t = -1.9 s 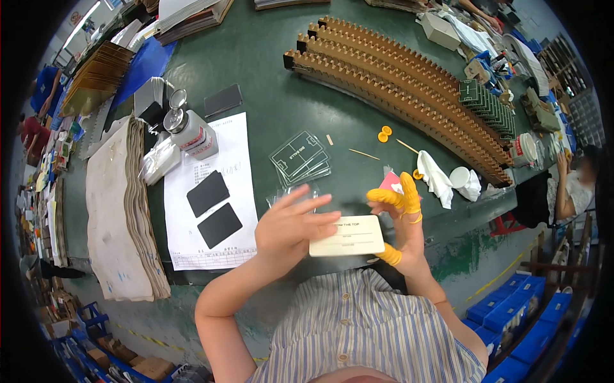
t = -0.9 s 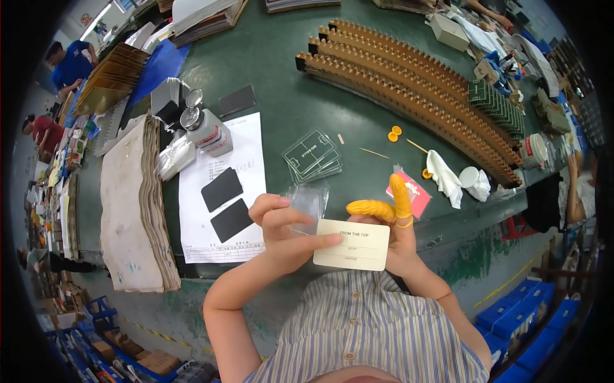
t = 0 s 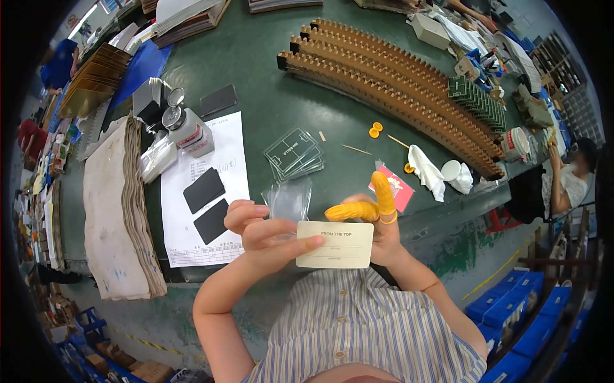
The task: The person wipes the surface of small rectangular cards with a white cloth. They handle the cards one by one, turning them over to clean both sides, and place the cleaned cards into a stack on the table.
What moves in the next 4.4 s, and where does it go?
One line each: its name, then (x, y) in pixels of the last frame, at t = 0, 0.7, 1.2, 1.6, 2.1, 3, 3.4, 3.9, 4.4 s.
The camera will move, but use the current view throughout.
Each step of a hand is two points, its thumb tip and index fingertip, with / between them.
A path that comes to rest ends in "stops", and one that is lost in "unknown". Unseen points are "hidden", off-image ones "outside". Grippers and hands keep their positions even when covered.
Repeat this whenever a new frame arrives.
green and cream soccer-pitch card: (335, 245) (333, 204) (334, 205) (351, 185) (468, 76) (454, 88) stops
green and cream soccer-pitch card: (290, 150) (290, 150) (290, 150) (290, 150) (290, 150) (290, 150) (290, 150) (284, 149) (396, 224)
clear plastic card sleeve: (290, 150) (290, 150) (290, 150) (290, 150) (290, 150) (290, 150) (290, 150) (283, 149) (392, 224)
left hand: (319, 238)/(319, 242) (343, 238)/(342, 209) (343, 243)/(343, 208) (340, 242)/(340, 211) (313, 207)/(310, 198) (314, 204)/(314, 199) (314, 208)/(315, 200) (293, 190)/(296, 185) (353, 235)/(342, 210)
right hand: (336, 242)/(369, 169) (348, 203)/(389, 142) (355, 199)/(382, 143) (372, 184)/(410, 125) (475, 75)/(485, 44) (455, 75)/(463, 55) (344, 106)/(337, 64) (296, 161)/(285, 141) (404, 230)/(405, 188)

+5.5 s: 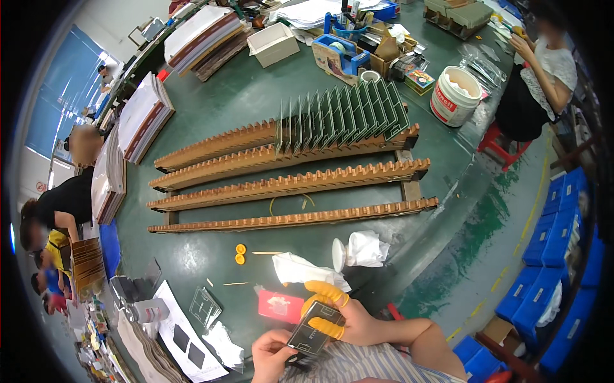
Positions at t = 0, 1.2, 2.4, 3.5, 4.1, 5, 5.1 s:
green and cream soccer-pitch card: (316, 330) (307, 327) (269, 352) (267, 351) (268, 349) (272, 353) (272, 353)
clear plastic card sleeve: (310, 338) (227, 337) stops
left hand: (294, 347)/(285, 342) (211, 345)/(200, 338) (269, 350)/(271, 337) (274, 349)/(263, 334) (271, 349)/(263, 333) (274, 354)/(269, 349) (275, 355)/(271, 352)
right hand: (316, 325)/(306, 286) (329, 318)/(328, 277) (301, 333)/(298, 293) (294, 306)/(286, 291) (295, 305)/(285, 292) (301, 343)/(295, 322) (297, 355)/(292, 337)

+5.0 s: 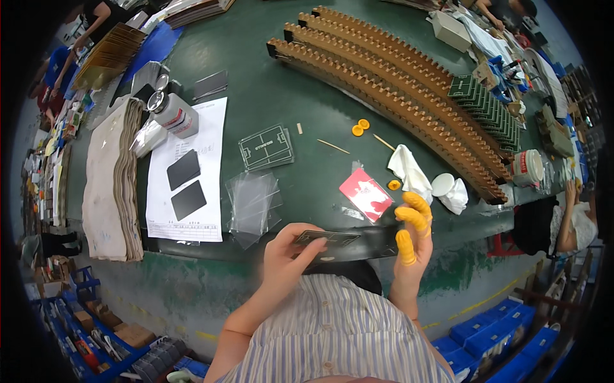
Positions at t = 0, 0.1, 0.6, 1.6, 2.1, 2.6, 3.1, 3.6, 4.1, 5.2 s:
green and cream soccer-pitch card: (327, 238) (330, 238) (328, 242) (336, 249) (332, 244) (330, 245) (331, 246) (331, 246) stops
left hand: (320, 242)/(318, 234) (320, 243)/(321, 238) (323, 248)/(328, 242) (335, 253)/(335, 239) (327, 251)/(327, 247) unknown
right hand: (396, 234)/(398, 212) (382, 246)/(392, 224) (341, 266)/(347, 254) (357, 255)/(383, 233) (340, 268)/(348, 256) (339, 266)/(345, 257) (340, 265)/(344, 257) (343, 262)/(346, 254) (337, 264)/(339, 253) (336, 263)/(337, 253)

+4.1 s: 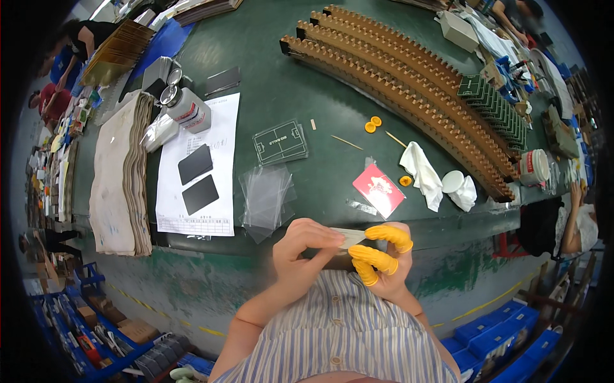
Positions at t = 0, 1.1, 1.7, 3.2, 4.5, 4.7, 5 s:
green and cream soccer-pitch card: (342, 238) (340, 237) (339, 239) (343, 233) (331, 229) (328, 229) (326, 230)
left hand: (335, 246)/(335, 243) (333, 246)/(333, 242) (332, 246)/(328, 243) (329, 240)/(329, 236) (321, 237)/(318, 233) (318, 235)/(314, 234) (318, 235)/(313, 234)
right hand: (350, 259)/(353, 247) (350, 257)/(351, 247) (351, 256)/(363, 237) (356, 249)/(365, 232) (381, 211)/(391, 194) (378, 200)/(392, 182) (377, 199)/(389, 184)

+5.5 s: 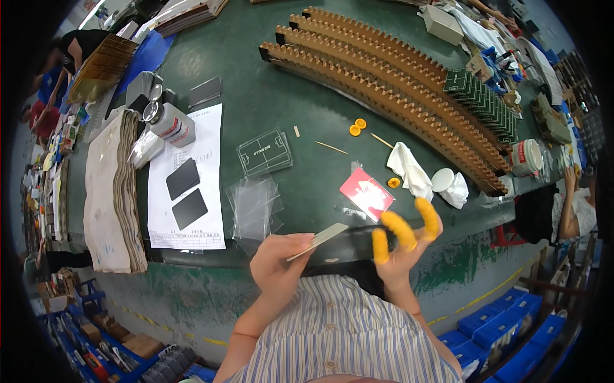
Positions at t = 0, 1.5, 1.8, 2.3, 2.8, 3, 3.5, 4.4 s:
right hand: (368, 230)/(378, 215) (352, 247)/(349, 236) (349, 249)/(344, 240) (342, 253)/(336, 245) (342, 251)/(336, 243) (343, 250)/(338, 241) (355, 245)/(347, 236) (371, 208)/(385, 187)

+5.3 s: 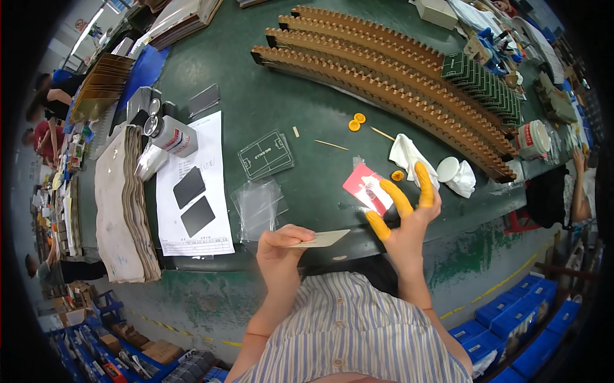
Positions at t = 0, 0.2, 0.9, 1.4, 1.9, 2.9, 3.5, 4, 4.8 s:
right hand: (365, 216)/(382, 190) (354, 260)/(363, 234) (346, 262)/(349, 242) (346, 260)/(348, 243) (349, 256)/(351, 241) (348, 260)/(352, 237) (344, 260)/(344, 238) (346, 253)/(347, 238) (372, 200)/(385, 179)

